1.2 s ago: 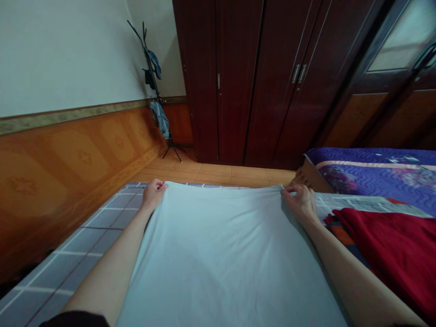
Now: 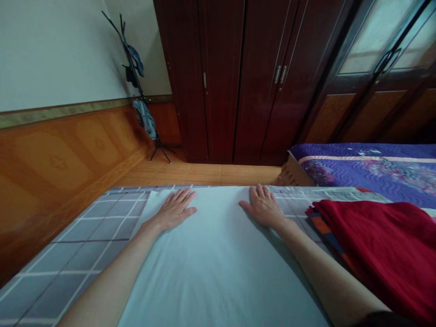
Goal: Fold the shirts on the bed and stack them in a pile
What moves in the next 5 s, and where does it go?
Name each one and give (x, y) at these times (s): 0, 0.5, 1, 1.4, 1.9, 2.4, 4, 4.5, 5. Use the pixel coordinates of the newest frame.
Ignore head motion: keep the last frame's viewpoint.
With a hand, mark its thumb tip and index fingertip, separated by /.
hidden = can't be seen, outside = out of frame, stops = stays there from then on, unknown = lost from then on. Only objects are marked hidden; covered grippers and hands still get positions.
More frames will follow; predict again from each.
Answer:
light blue T-shirt: (219, 268) (212, 288) (213, 307) outside outside outside outside outside outside
left hand: (194, 209)/(195, 195) (187, 229)/(190, 208) (162, 277)/(160, 245) (160, 278)/(155, 243) (160, 284)/(158, 247) outside/(180, 271) unknown
right hand: (238, 204)/(247, 189) (239, 201)/(247, 187) (239, 201)/(246, 187) (193, 249)/(198, 220) (256, 244)/(262, 225) (254, 322)/(250, 277) outside outside outside

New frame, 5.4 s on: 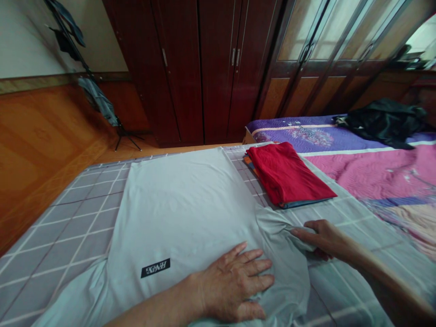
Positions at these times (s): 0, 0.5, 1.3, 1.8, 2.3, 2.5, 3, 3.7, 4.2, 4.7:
light blue T-shirt: (187, 229) (188, 231) (186, 232) (187, 230) (185, 230) (185, 228) (183, 227) (188, 230) (189, 227) (191, 216)
left hand: (268, 322)/(275, 282) (262, 277)/(260, 239) (252, 232)/(253, 222) (228, 206)/(229, 206) (228, 210)/(231, 200) (233, 219)/(232, 200) (223, 214)/(227, 201) (265, 269)/(264, 274) (266, 275)/(266, 268) (227, 285)/(223, 286)
right hand: (291, 229)/(306, 241) (288, 224)/(283, 217) (280, 285)/(277, 290) (298, 290)/(284, 289) (291, 290)/(291, 300) (288, 285)/(281, 292) (272, 295)/(272, 306) (254, 213)/(244, 208) (226, 207)/(219, 198) (204, 235)/(193, 220)

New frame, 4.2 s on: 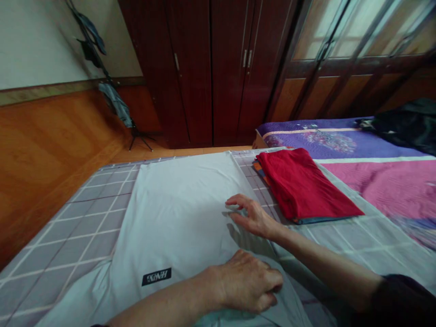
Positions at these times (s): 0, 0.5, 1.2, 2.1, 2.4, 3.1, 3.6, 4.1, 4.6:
light blue T-shirt: (192, 236) (194, 226) (202, 226) (203, 225) (203, 223) (201, 220) (201, 224) (204, 225) (205, 223)
left hand: (275, 303)/(274, 294) (229, 311)/(224, 312) (44, 314)/(35, 326) (25, 325)/outside (67, 285)/(68, 284) (57, 293)/(40, 304) (25, 306)/(19, 310) (118, 251)/(124, 243) (141, 227)/(146, 223)
right hand: (231, 218)/(225, 207) (207, 248)/(195, 231) (207, 276)/(200, 245) (208, 276)/(200, 246) (209, 276)/(199, 247) (209, 273)/(200, 246) stops

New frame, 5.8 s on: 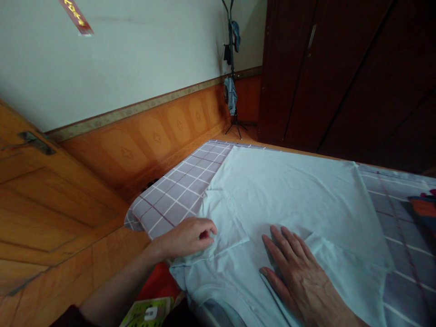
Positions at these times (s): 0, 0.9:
left hand: (209, 240)/(216, 240) (207, 195)/(212, 194)

